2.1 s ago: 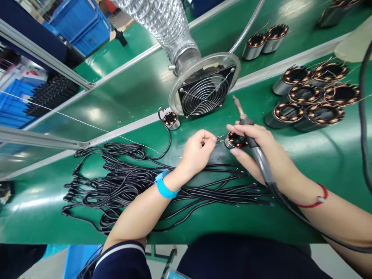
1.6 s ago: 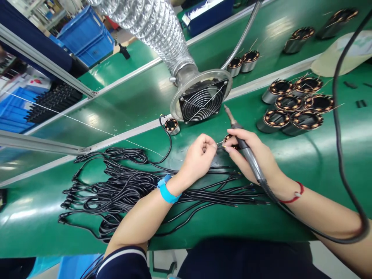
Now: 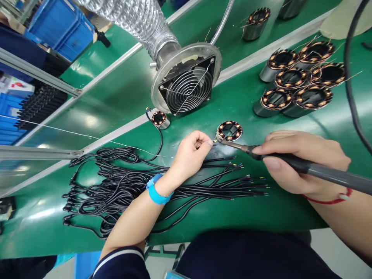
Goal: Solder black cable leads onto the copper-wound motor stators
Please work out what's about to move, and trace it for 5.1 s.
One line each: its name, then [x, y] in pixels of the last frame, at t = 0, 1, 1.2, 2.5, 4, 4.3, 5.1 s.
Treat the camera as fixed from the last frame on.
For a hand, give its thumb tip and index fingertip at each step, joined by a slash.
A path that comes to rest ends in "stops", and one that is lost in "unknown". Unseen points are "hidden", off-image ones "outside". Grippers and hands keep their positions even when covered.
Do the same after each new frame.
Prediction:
soldering iron: [294, 162] [290, 159] [290, 159] [256, 152] [277, 143] [318, 156] [306, 161]
thin solder wire: [142, 150] [145, 152] [145, 153] [143, 151] [145, 147] [148, 148] [154, 149]
left hand: [211, 141]/[210, 145] [211, 141]/[209, 145] [211, 141]/[209, 145] [213, 140]/[210, 145] [216, 143]/[216, 145] stops
right hand: [260, 154]/[252, 160] [259, 150]/[249, 149] [258, 152]/[246, 155] [230, 142]/[221, 125] [240, 132]/[236, 110] [274, 142]/[264, 138] [270, 148]/[256, 155]

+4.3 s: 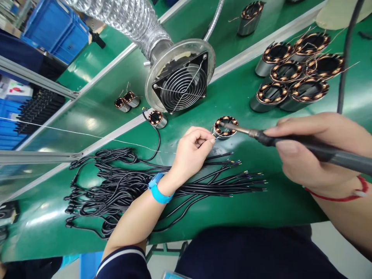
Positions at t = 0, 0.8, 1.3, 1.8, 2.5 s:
soldering iron: [311, 149] [300, 154] [273, 145] [259, 142] [244, 144]
copper-wound motor stator: [226, 128] [226, 128] [224, 128] [224, 128] [227, 142]
thin solder wire: [145, 147] [151, 148] [150, 148] [149, 148] [139, 156]
left hand: [214, 140]/[214, 142] [213, 139]/[214, 142] [213, 139]/[215, 142] [212, 139]/[212, 139] [224, 143]/[210, 144]
right hand: [268, 136]/[258, 133] [264, 142]/[251, 150] [236, 136]/[233, 110] [232, 136]/[224, 115] [222, 148]/[212, 127]

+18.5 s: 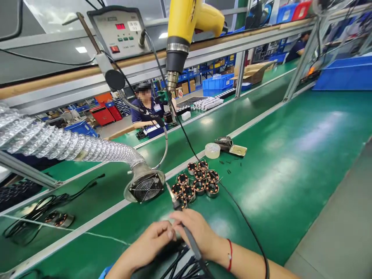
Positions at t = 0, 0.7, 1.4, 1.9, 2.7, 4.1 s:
soldering iron: [186, 229] [183, 206] [176, 214] [174, 224] [174, 220] [183, 209]
copper-wound motor stator: [181, 203] [180, 202] [164, 224] [168, 230] [167, 224] [168, 213]
thin solder wire: [108, 237] [104, 229] [82, 255] [89, 248] [99, 235] hidden
left hand: [177, 233]/[176, 243] [149, 225]/[153, 229] [153, 222]/[155, 229] [157, 225]/[157, 231] [160, 225]/[163, 225] outside/[55, 276]
right hand: [176, 222]/[168, 216] [178, 204]/[175, 197] [176, 217]/[163, 210] [166, 234]/[163, 221] [164, 230]/[165, 215] [170, 219]/[172, 199]

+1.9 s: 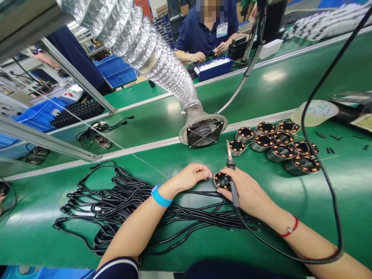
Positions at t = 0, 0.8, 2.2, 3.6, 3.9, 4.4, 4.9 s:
soldering iron: [232, 180] [237, 177] [259, 172] [255, 180] [249, 181] [250, 181] [262, 181]
copper-wound motor stator: [222, 181] [226, 177] [231, 168] stops
thin solder wire: [154, 168] [160, 161] hidden [171, 157] [171, 157] [171, 157] [172, 160]
bundled black cable: hidden hidden [135, 177] [155, 170] stops
left hand: [212, 173]/[210, 178] [214, 174]/[215, 175] [118, 182]/[126, 173] [219, 179]/[215, 181] [225, 177]/[222, 192] [223, 178]/[219, 180] [211, 164]/[211, 167]
right hand: [220, 184]/[218, 172] [221, 181]/[223, 168] [238, 175]/[237, 155] [234, 173]/[236, 163] [228, 177]/[230, 163] [232, 176]/[231, 163] [246, 174]/[245, 171]

